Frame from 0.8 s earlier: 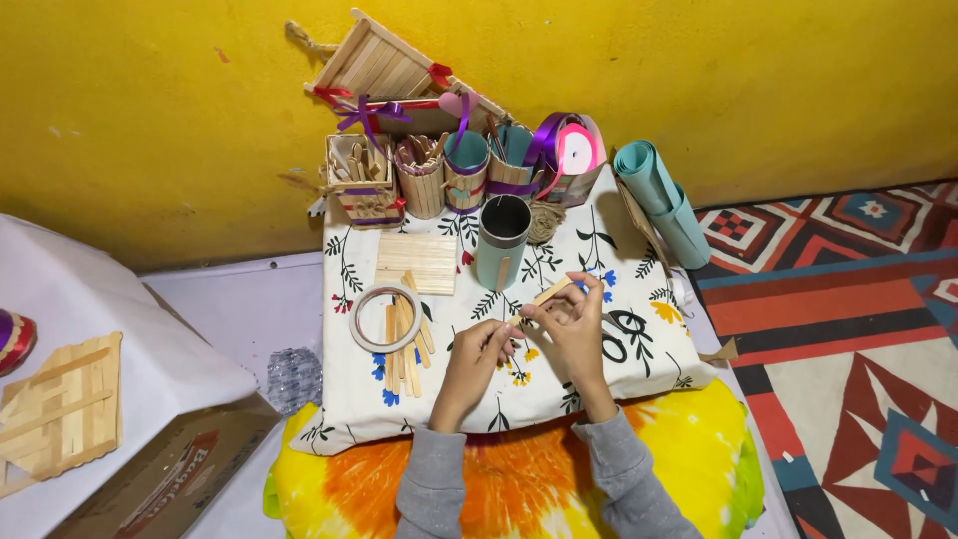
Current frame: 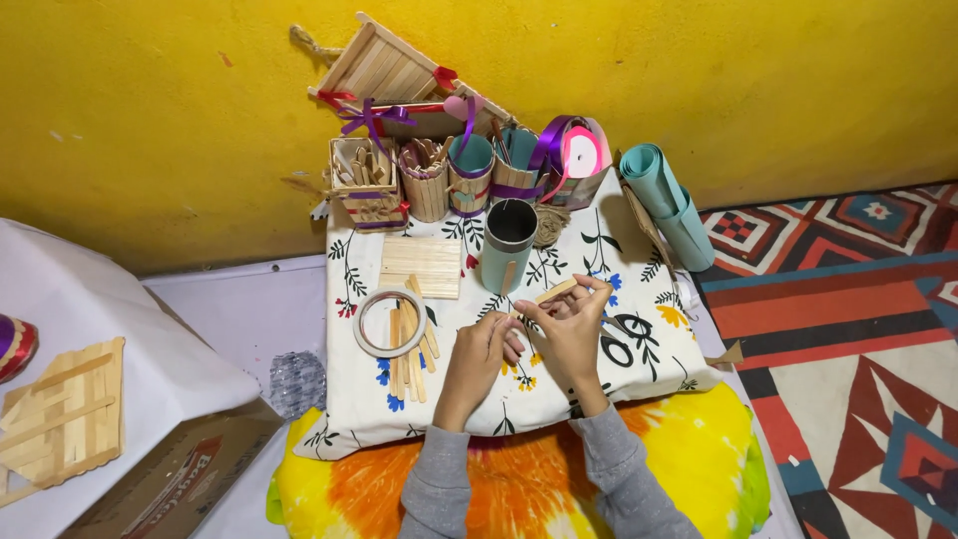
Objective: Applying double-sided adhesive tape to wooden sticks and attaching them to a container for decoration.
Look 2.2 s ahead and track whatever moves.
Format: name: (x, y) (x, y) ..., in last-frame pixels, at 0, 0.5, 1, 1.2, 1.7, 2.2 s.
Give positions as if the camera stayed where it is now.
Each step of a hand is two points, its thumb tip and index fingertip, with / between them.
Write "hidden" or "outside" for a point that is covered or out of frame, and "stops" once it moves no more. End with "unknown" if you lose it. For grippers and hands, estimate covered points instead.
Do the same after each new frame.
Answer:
wooden craft stick with tape: (548, 295) (516, 306) (513, 307) (534, 295) (545, 303) (537, 294)
left hand: (506, 319)/(521, 331) (489, 303)/(493, 302) (484, 300)/(492, 301) (498, 312)/(502, 310) (528, 341)/(532, 320) (528, 342)/(529, 318)
right hand: (512, 305)/(576, 278) (507, 303)/(531, 292) (513, 304)/(530, 290) (521, 297)/(558, 275) (543, 302)/(552, 266) (530, 320)/(536, 313)

